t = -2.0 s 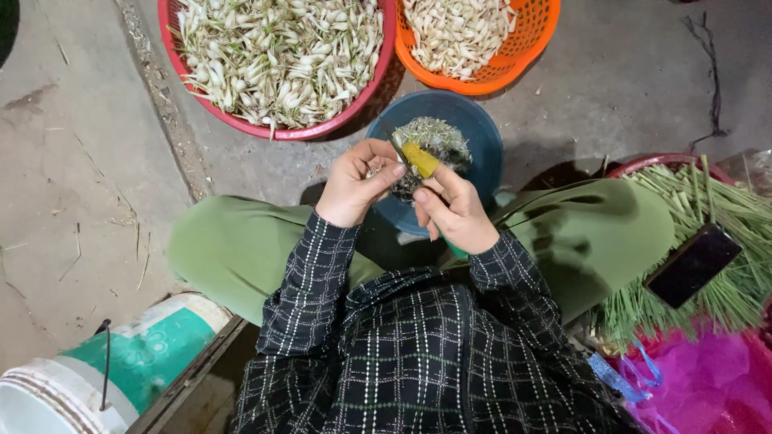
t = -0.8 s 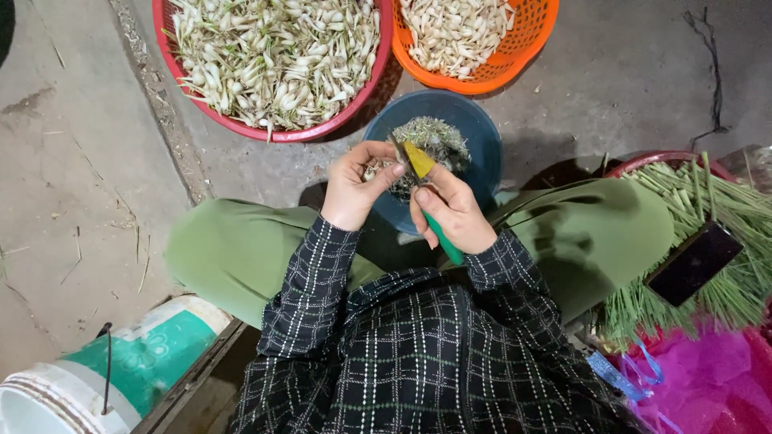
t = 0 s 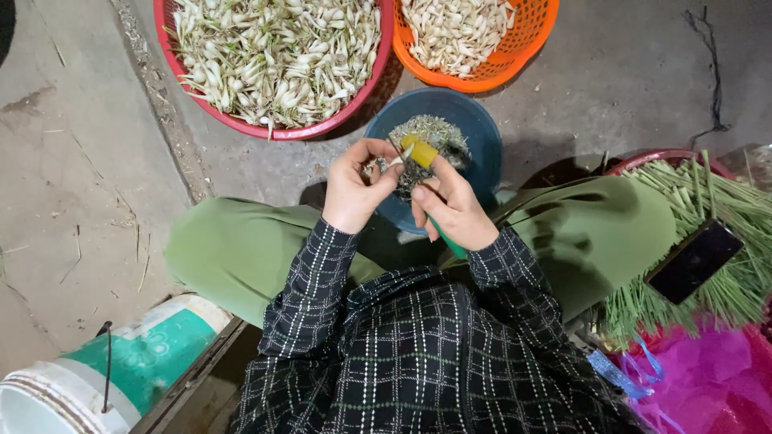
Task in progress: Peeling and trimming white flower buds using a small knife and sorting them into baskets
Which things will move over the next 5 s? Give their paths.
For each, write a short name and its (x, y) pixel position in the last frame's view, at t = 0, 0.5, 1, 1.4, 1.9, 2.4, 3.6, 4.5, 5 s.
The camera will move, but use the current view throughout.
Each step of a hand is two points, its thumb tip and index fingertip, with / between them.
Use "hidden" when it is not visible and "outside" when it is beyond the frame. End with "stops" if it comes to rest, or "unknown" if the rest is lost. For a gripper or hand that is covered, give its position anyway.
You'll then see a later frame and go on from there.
right hand: (416, 190)/(408, 152) (429, 176)/(412, 147) (426, 181)/(413, 148) (421, 189)/(406, 150) (417, 192)/(408, 151) (425, 183)/(411, 148) (420, 181)/(410, 148) (431, 182)/(413, 148) (418, 188)/(405, 151)

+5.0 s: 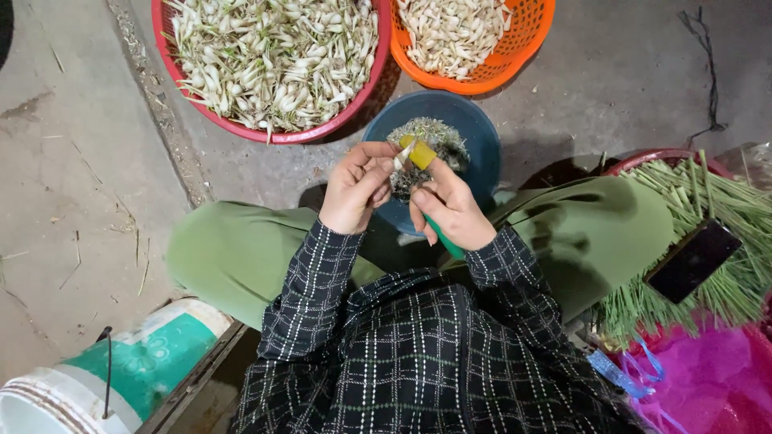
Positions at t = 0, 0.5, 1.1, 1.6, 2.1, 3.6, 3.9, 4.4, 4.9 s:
small knife with green handle: (423, 201) (426, 199) (445, 171) (446, 214) (419, 238) (400, 237) (402, 236) (415, 214) (407, 226)
white bud with thin stem: hidden hidden hidden (385, 148) (383, 217) (360, 197) (360, 198) (366, 197) (366, 195)
left hand: (389, 164)/(396, 151) (391, 168)/(397, 149) (439, 53)/(438, 12) (383, 141)/(377, 102) (394, 223)/(391, 202) (366, 202)/(355, 185) (369, 204)/(358, 187) (375, 205)/(362, 184) (369, 201)/(359, 185)
right hand: (417, 190)/(404, 153) (421, 187)/(408, 150) (439, 159)/(445, 144) (445, 200)/(438, 153) (419, 237)/(401, 195) (395, 229)/(376, 186) (393, 228)/(377, 188) (410, 211)/(398, 171) (405, 220)/(383, 186)

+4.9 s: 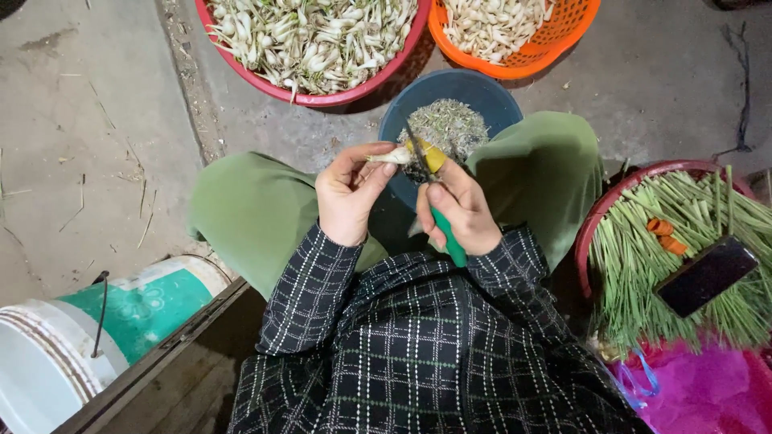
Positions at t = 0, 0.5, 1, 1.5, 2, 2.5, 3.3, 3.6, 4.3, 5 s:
white bud with thin stem: (393, 157) (395, 157) (382, 153) (383, 156) (400, 159) (396, 158) (401, 157) (402, 153) (409, 155) (401, 158)
left hand: (395, 163)/(387, 146) (393, 164)/(387, 147) (387, 161)/(379, 148) (387, 163)/(380, 149) (402, 169)/(394, 152) (396, 164)/(388, 149) (403, 166)/(391, 142) (401, 166)/(400, 133) (406, 166)/(403, 143) (407, 166)/(403, 147)
right hand: (430, 187)/(412, 148) (429, 184)/(414, 142) (416, 199)/(413, 151) (416, 199)/(413, 152) (431, 182)/(424, 141) (422, 196)/(414, 151) (427, 190)/(418, 154) (444, 175)/(440, 138) (426, 199)/(424, 146) (429, 192)/(422, 154)

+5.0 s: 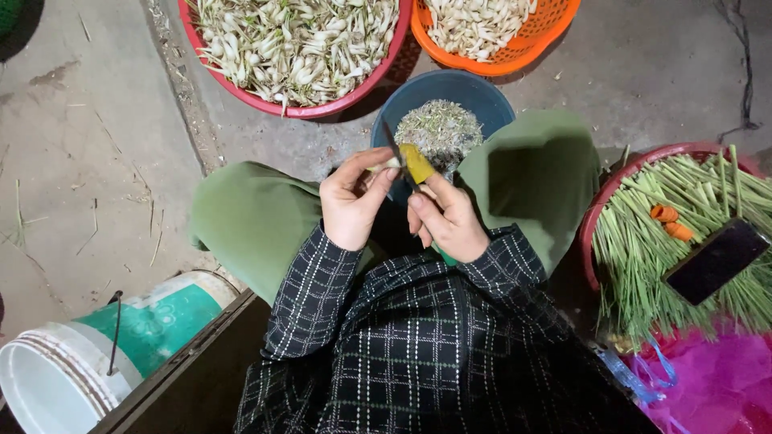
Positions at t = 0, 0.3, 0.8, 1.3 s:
small knife with green handle: (415, 193) (412, 195) (417, 201) (439, 224)
white bud with thin stem: (387, 164) (394, 161) (385, 162) (402, 180)
left hand: (394, 171)/(389, 152) (395, 169)/(391, 147) (387, 170)/(390, 153) (402, 189)/(404, 166)
right hand: (418, 195)/(408, 158) (416, 200)/(419, 144) (418, 204)/(409, 155) (442, 221)/(434, 169)

